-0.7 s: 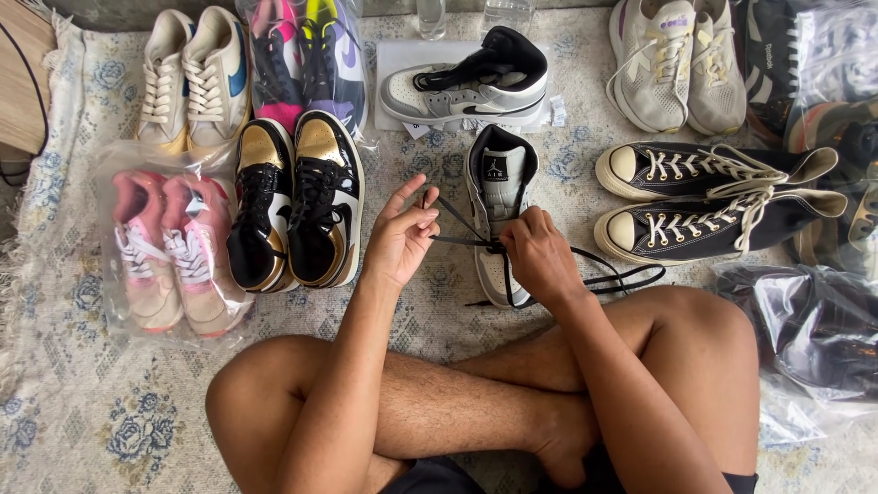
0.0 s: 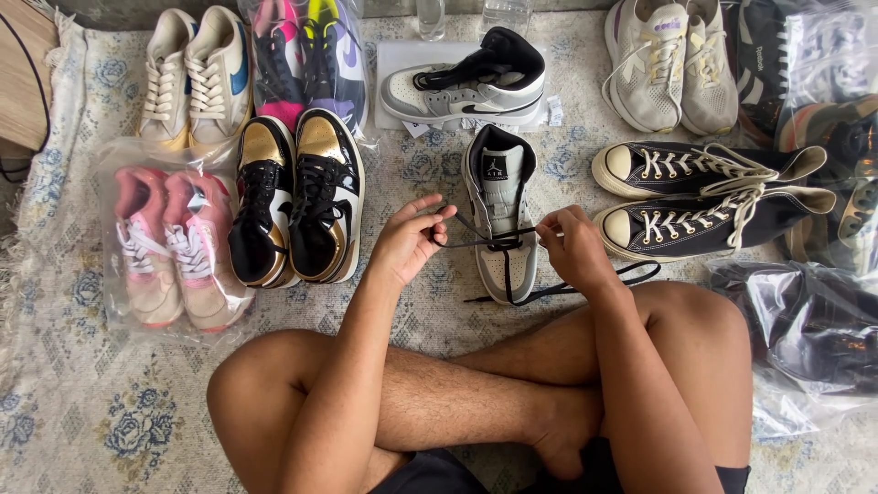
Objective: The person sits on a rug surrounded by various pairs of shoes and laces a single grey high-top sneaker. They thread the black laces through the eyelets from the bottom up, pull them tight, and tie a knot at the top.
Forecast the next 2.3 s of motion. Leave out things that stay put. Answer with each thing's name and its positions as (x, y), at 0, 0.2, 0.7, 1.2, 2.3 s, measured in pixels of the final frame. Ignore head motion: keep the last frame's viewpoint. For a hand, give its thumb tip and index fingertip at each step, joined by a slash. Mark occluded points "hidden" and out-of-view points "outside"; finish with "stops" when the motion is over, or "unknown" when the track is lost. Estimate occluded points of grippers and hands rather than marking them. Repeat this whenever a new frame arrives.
left hand: (439, 217)/(437, 196) (444, 220)/(444, 202) (454, 214)/(455, 201) (472, 227)/(472, 201) (485, 229)/(468, 215)
right hand: (540, 230)/(547, 231) (550, 229)/(557, 231) (587, 222)/(594, 226) (506, 239)/(513, 235) (601, 228)/(609, 224)

